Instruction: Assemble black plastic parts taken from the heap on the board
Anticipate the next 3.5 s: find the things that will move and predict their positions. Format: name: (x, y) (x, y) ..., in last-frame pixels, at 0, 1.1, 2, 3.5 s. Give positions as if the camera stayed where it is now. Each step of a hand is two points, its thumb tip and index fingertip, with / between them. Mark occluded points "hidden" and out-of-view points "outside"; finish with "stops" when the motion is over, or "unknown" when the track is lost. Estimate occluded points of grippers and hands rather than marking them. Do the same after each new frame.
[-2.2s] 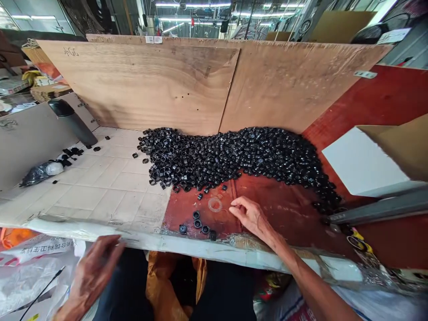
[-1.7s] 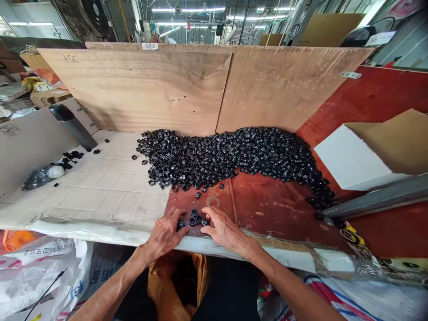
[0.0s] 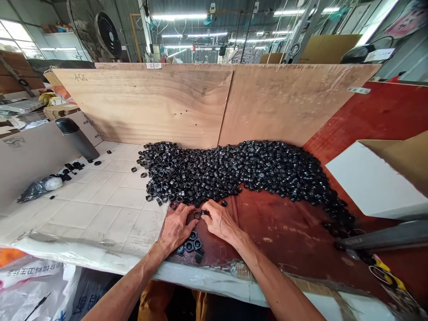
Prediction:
black plastic ring: (196, 215) (188, 218) (190, 213) (191, 214)
black plastic cap: (203, 213) (192, 217) (194, 211) (195, 214)
right hand: (206, 215)/(202, 213) (196, 216)/(193, 216) (196, 213)/(195, 207) (197, 217)/(197, 217)

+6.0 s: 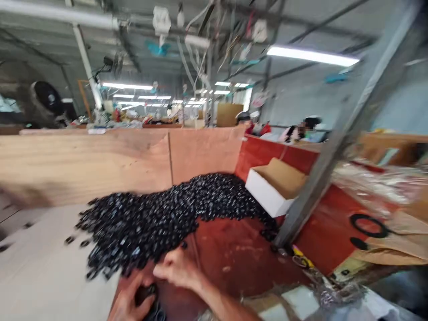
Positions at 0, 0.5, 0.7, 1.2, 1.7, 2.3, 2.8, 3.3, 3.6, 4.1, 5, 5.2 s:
black plastic ring: hidden (136, 270) (137, 277) (140, 279) (141, 280) (139, 280) stops
black plastic cap: hidden (155, 264) (159, 270) (158, 271) (153, 276) (151, 278) stops
left hand: (154, 297)/(153, 294) (142, 280)/(141, 265) (143, 281)/(145, 273) (146, 286)/(146, 279) (148, 287)/(149, 277) (148, 286)/(148, 276) (148, 287)/(149, 277) (147, 288)/(148, 280) stops
right hand: (163, 260)/(166, 257) (160, 274)/(152, 264) (162, 273)/(157, 272) (159, 276)/(151, 272) (154, 280)/(149, 278) (154, 280)/(149, 279) (154, 280)/(149, 279) (154, 279)/(149, 280) (155, 278)/(147, 279) (153, 276)/(149, 278) (154, 280)/(152, 282) (155, 282)/(153, 283)

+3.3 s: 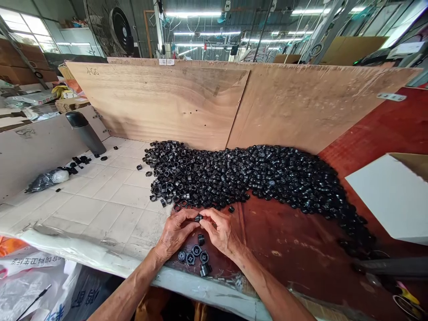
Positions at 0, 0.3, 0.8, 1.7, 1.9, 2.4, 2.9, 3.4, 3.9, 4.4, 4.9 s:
black plastic ring: (197, 218) (197, 219) (197, 218) (197, 219) (198, 220) (190, 238) stops
black plastic cap: (201, 218) (200, 219) (200, 217) (200, 219) (200, 219) (198, 239) hidden hidden hidden hidden hidden
left hand: (197, 223)/(198, 218) (197, 222)/(197, 218) (198, 222)/(197, 217) (198, 222)/(198, 218) (199, 224)/(198, 219) (197, 226)/(190, 230) (192, 223)/(196, 217) (197, 224)/(195, 214) (198, 224)/(197, 217) stops
right hand: (204, 220)/(200, 219) (205, 220)/(198, 218) (204, 218)/(199, 217) (204, 221)/(202, 221) (204, 222)/(203, 223) (209, 221)/(209, 222) (206, 219)/(197, 216) (204, 219)/(196, 217) (203, 218)/(201, 213) (204, 216)/(204, 226) (202, 222)/(205, 227)

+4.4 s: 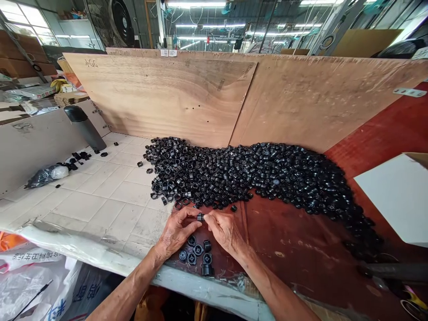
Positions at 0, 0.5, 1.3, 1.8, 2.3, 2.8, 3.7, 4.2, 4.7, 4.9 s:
black plastic ring: (199, 218) (198, 217) (200, 219) (200, 217) (212, 238) stops
black plastic cap: (202, 218) (202, 217) (202, 219) (202, 218) (209, 238) stops
black plastic ring: hidden hidden hidden hidden (188, 211) (194, 213) (199, 215) stops
black plastic cap: hidden hidden hidden hidden (219, 206) (205, 218) (203, 216) stops
left hand: (200, 224)/(200, 216) (199, 222)/(199, 217) (201, 225)/(199, 218) (201, 223)/(199, 217) (198, 218)/(196, 212) (196, 215)/(198, 210) (201, 221)/(200, 214) stops
right hand: (206, 216)/(206, 226) (204, 221)/(207, 227) (204, 222)/(204, 222) (204, 222)/(204, 222) (216, 212)/(215, 210) (207, 220)/(203, 217) (208, 218)/(201, 215) (206, 216)/(204, 208) (206, 216)/(205, 220) (204, 220)/(207, 227)

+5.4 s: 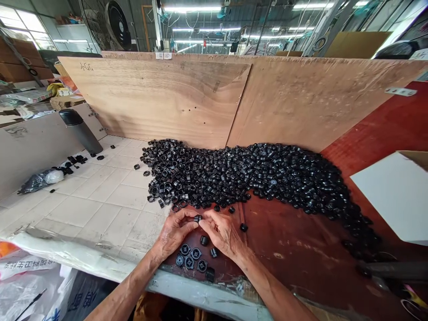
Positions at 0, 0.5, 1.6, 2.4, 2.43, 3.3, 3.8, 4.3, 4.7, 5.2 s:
black plastic ring: (197, 218) (197, 219) (198, 224) (203, 241) stops
black plastic cap: (200, 218) (201, 219) (201, 225) (205, 242) stops
black plastic ring: hidden hidden hidden hidden hidden (185, 215) (194, 216) (195, 217) (197, 218) (198, 219)
left hand: (199, 223)/(198, 218) (200, 224)/(199, 219) (198, 229)/(201, 225) (188, 219)/(189, 210) (185, 218)/(185, 211) (188, 217)/(187, 211) (193, 222)/(195, 213) (195, 222)/(198, 210) (197, 223)/(198, 217) (198, 224)/(200, 218)
right hand: (203, 220)/(203, 225) (203, 221)/(201, 221) (201, 225)/(202, 228) (207, 221)/(204, 218) (205, 223)/(201, 220) (203, 224)/(197, 219) (204, 221)/(202, 215) (203, 220)/(200, 217) (203, 220)/(200, 218) (204, 218)/(206, 228)

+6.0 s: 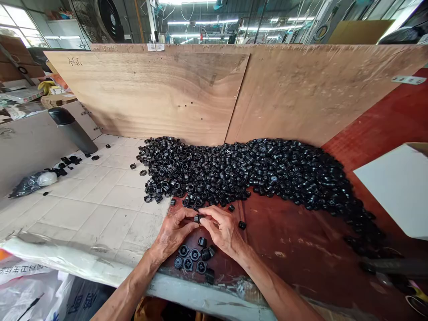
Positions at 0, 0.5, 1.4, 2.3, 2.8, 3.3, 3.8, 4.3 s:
black plastic ring: (197, 218) (197, 218) (196, 219) (195, 218) (195, 218) (196, 224) (190, 242) (190, 242)
left hand: (196, 223)/(197, 217) (196, 224)/(197, 217) (196, 223)/(197, 217) (196, 223)/(196, 218) (197, 222)/(197, 218) (194, 227)/(199, 224) (191, 215)/(191, 210) (194, 219)/(193, 211)
right hand: (203, 219)/(199, 215) (203, 220)/(200, 211) (202, 219)/(204, 227) (200, 220)/(198, 222) (201, 221)/(199, 223) (198, 225)/(199, 225) (210, 219)/(202, 214) (209, 218)/(204, 213)

